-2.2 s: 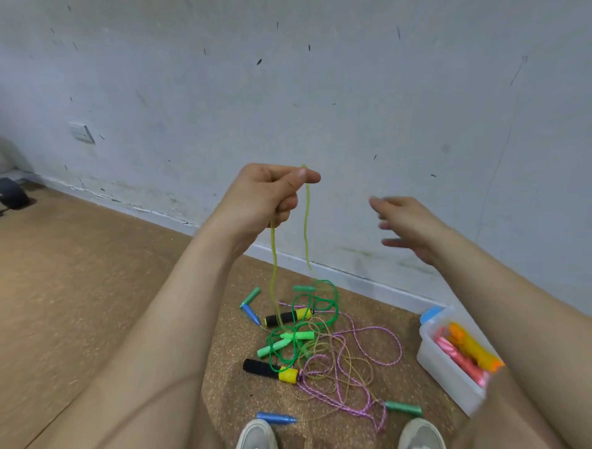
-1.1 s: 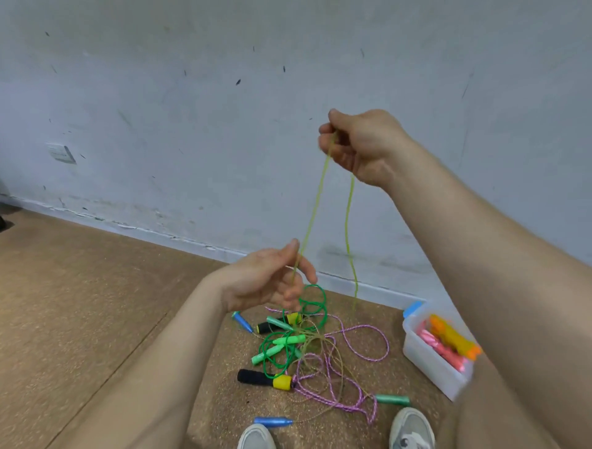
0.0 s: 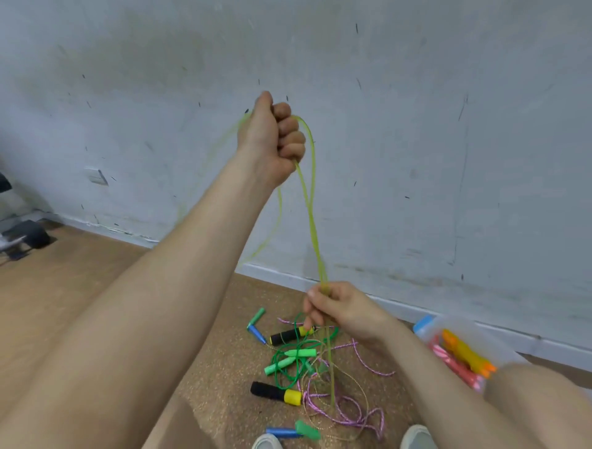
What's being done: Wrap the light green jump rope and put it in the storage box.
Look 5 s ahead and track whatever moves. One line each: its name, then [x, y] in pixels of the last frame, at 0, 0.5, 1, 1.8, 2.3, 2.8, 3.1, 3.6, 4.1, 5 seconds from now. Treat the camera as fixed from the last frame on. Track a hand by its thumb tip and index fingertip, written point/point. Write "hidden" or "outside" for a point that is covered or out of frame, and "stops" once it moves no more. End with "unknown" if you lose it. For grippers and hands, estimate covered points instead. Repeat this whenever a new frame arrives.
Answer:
light green jump rope with green handles: [314, 236] [351, 287] [327, 334] [321, 321] [321, 326] [318, 248] [314, 238] [331, 238] [313, 266] [324, 250]
left hand: [269, 98]/[274, 118] [329, 254]/[362, 290] [301, 256]/[311, 261] [287, 280]/[303, 300] [314, 286]/[325, 300] [299, 220]/[308, 219] [294, 218]/[309, 225] [312, 264]/[298, 269] [293, 276]/[299, 250] [301, 264]/[309, 263]
right hand: [306, 293]/[304, 312] [364, 214]/[346, 225] [333, 285]/[306, 328] [339, 309]/[331, 324] [304, 322]/[294, 325] [311, 246]/[313, 265] [307, 237]/[306, 248] [331, 255]/[341, 254] [307, 258]/[316, 286] [317, 264]/[322, 264]

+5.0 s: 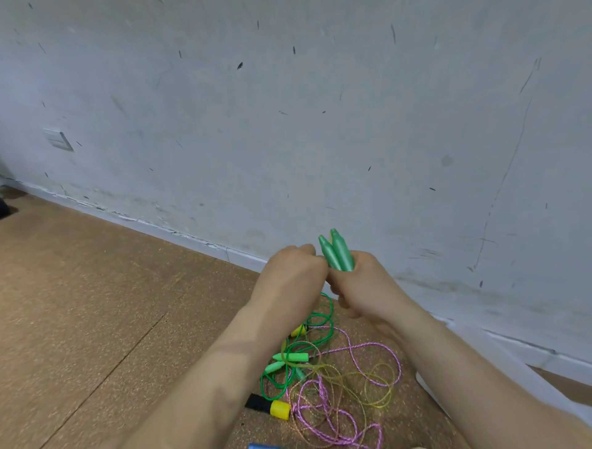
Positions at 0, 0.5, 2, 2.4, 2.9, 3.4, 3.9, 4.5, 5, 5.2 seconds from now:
light green jump rope with green handles: [338, 256] [336, 296] [309, 277] [333, 247] [338, 285] [332, 316] [333, 279] [348, 228] [334, 258] [323, 293]
left hand: [306, 273]/[316, 272] [323, 299]/[330, 297] [320, 273]/[305, 277] [318, 253]/[324, 268] [324, 299]/[314, 295] [323, 304]/[327, 298] [329, 275]/[327, 276] [323, 242]/[331, 260] [314, 305]/[314, 299] [319, 288]/[322, 286]
right hand: [327, 273]/[335, 276] [311, 321]/[321, 309] [298, 294]/[316, 311] [326, 257]/[327, 274] [331, 301]/[350, 297] [331, 333]/[359, 327] [331, 299]/[342, 305] [348, 224]/[370, 234] [328, 265]/[347, 261] [320, 290]/[335, 286]

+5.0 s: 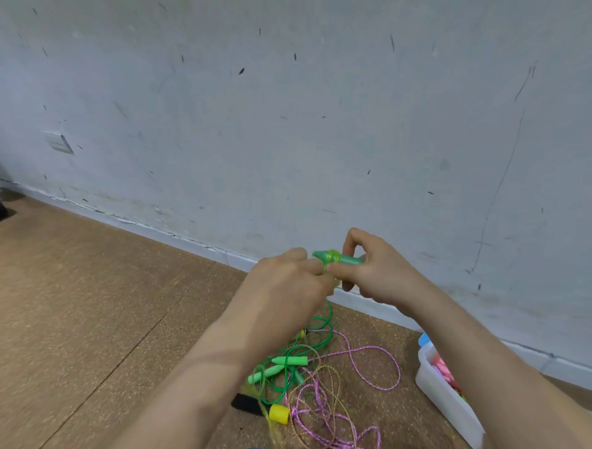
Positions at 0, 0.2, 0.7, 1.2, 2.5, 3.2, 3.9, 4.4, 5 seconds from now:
light green jump rope with green handles: [335, 259] [324, 293] [323, 306] [321, 315] [332, 263] [313, 296] [330, 241] [312, 279] [306, 283]
left hand: [314, 306]/[315, 300] [320, 288]/[323, 287] [316, 290]/[316, 285] [325, 290]/[320, 301] [324, 280]/[312, 278] [316, 279]/[313, 283] [335, 269]/[325, 254] [315, 269]/[303, 273] [306, 255]/[313, 272]
right hand: [329, 266]/[348, 262] [321, 291]/[335, 287] [324, 275]/[330, 295] [310, 270]/[338, 301] [316, 251]/[318, 240] [320, 260]/[306, 258] [339, 243]/[341, 235] [319, 263]/[306, 248] [327, 260]/[307, 248]

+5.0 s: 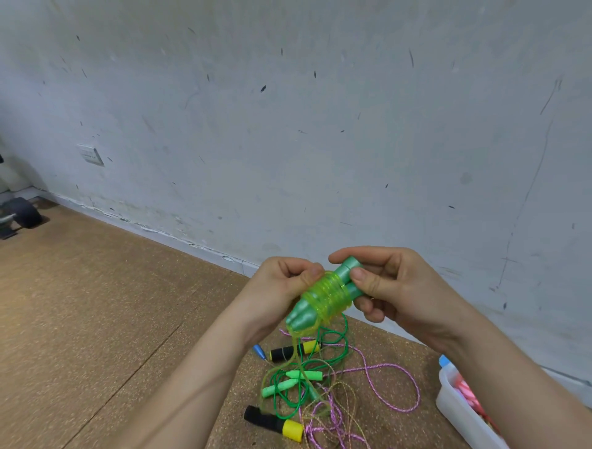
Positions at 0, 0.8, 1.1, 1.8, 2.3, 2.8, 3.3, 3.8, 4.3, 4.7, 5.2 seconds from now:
light green jump rope with green handles: [326, 297] [350, 276] [337, 303] [328, 321] [339, 262] [339, 295] [332, 318] [339, 264] [340, 282] [326, 304] [317, 313]
left hand: [325, 269]/[332, 286] [349, 302]/[336, 307] [346, 285]/[336, 284] [330, 285]/[330, 295] [358, 303]/[353, 299] [344, 287]/[328, 294] [332, 287]/[334, 284] [354, 308]/[347, 311] [332, 322]/[317, 320] [335, 286]/[318, 280] [309, 279]/[311, 286]
right hand: [347, 275]/[327, 262] [350, 271]/[344, 256] [343, 281]/[336, 261] [343, 288]/[328, 276] [357, 259]/[361, 248] [338, 275]/[336, 265] [336, 281]/[321, 273] [349, 261]/[361, 251] [344, 272]/[359, 267] [335, 283]/[330, 272] [335, 279]/[322, 274]

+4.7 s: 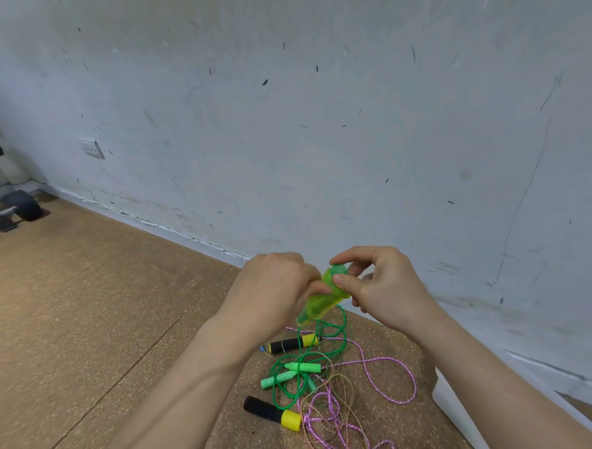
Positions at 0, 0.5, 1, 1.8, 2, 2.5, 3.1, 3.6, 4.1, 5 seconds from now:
light green jump rope with green handles: [326, 294] [317, 302] [337, 262] [312, 291] [295, 296] [320, 275] [331, 267] [322, 280] [327, 285] [320, 302]
left hand: [335, 276]/[318, 271] [309, 270]/[312, 276] [340, 299]/[327, 300] [311, 280]/[307, 279] [302, 269]/[307, 269] [301, 267]/[302, 257] [310, 259]/[311, 238] [296, 255]/[309, 253] [303, 259]/[320, 255] [302, 299]/[301, 291]
right hand: [334, 274]/[330, 263] [335, 270]/[322, 265] [359, 249]/[359, 243] [345, 289]/[328, 258] [305, 319]/[293, 259] [314, 280]/[305, 266] [329, 272]/[319, 260] [319, 285]/[305, 272] [321, 290]/[310, 280] [313, 319]/[306, 303]

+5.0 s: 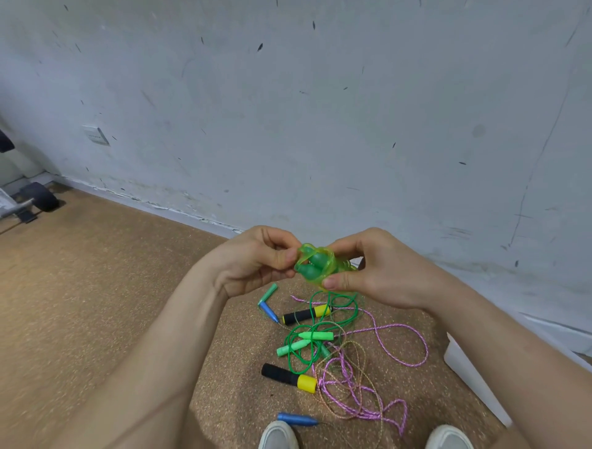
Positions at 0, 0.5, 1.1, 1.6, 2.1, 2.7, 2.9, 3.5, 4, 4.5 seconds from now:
light green jump rope with green handles: [324, 267] [322, 276] [320, 247] [314, 250] [326, 244] [323, 258] [328, 254] [319, 227] [371, 230] [546, 270]
left hand: [303, 262]/[304, 257] [299, 253]/[301, 252] [298, 209]/[302, 205] [289, 222]/[295, 200] [306, 232]/[306, 231] [312, 235]/[295, 233] [317, 227]/[296, 224] [303, 208]/[288, 220] [356, 211]/[325, 218] [527, 271]/[523, 254]
right hand: [318, 284]/[310, 269] [319, 285]/[306, 276] [321, 230]/[318, 215] [313, 237]/[308, 220] [307, 245]/[311, 222] [311, 267]/[309, 240] [314, 259]/[314, 222] [338, 233]/[319, 220] [378, 270]/[392, 203] [549, 288]/[555, 265]

